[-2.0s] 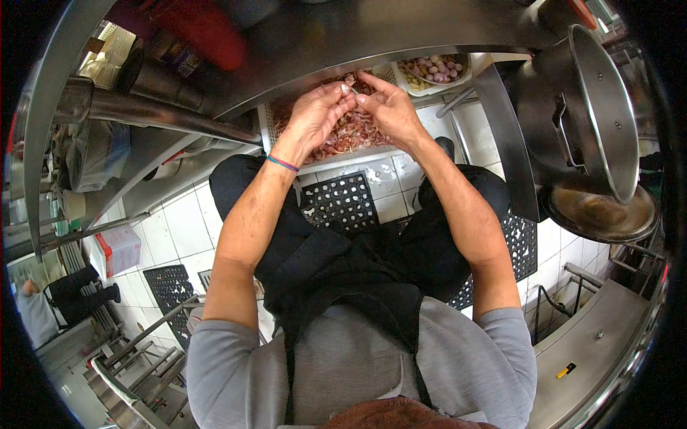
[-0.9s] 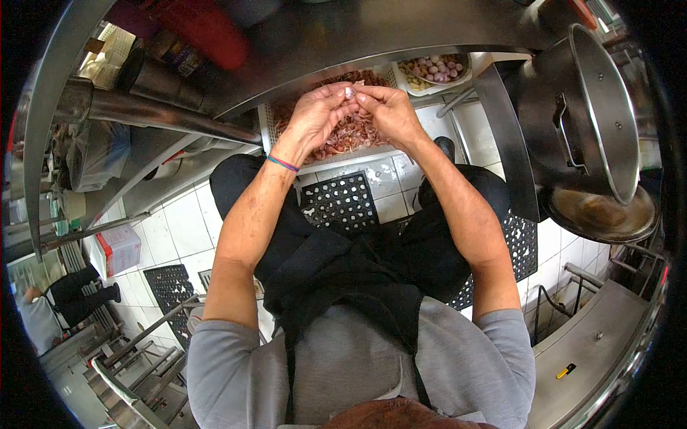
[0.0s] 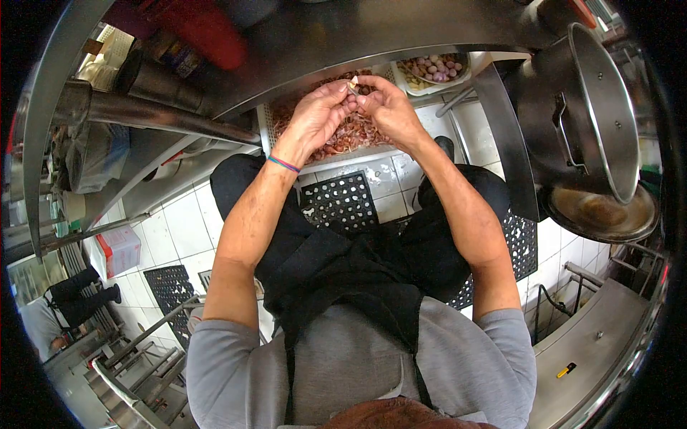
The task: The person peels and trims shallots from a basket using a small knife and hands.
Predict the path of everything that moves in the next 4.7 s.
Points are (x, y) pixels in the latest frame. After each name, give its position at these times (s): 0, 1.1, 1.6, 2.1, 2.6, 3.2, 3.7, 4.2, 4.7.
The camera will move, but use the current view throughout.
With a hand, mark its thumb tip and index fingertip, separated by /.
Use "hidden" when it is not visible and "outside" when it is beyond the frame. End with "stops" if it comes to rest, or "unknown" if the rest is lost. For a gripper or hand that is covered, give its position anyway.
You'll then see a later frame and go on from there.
small paring knife: (355, 92) (361, 89) (368, 86) (363, 87) (373, 85) (364, 90) (352, 94) (352, 95) (360, 90)
left hand: (341, 86)/(352, 84) (354, 91)/(359, 85) (351, 89)/(360, 83) (355, 94)/(358, 87) (353, 93)/(359, 85) (341, 87)/(352, 84) stops
right hand: (359, 98)/(357, 82) (364, 91)/(362, 87) (373, 87)/(370, 89) (370, 88)/(366, 91) (379, 82)/(376, 86) (371, 95)/(373, 92) (358, 100)/(354, 83) (360, 99)/(352, 88) (366, 93)/(359, 83)

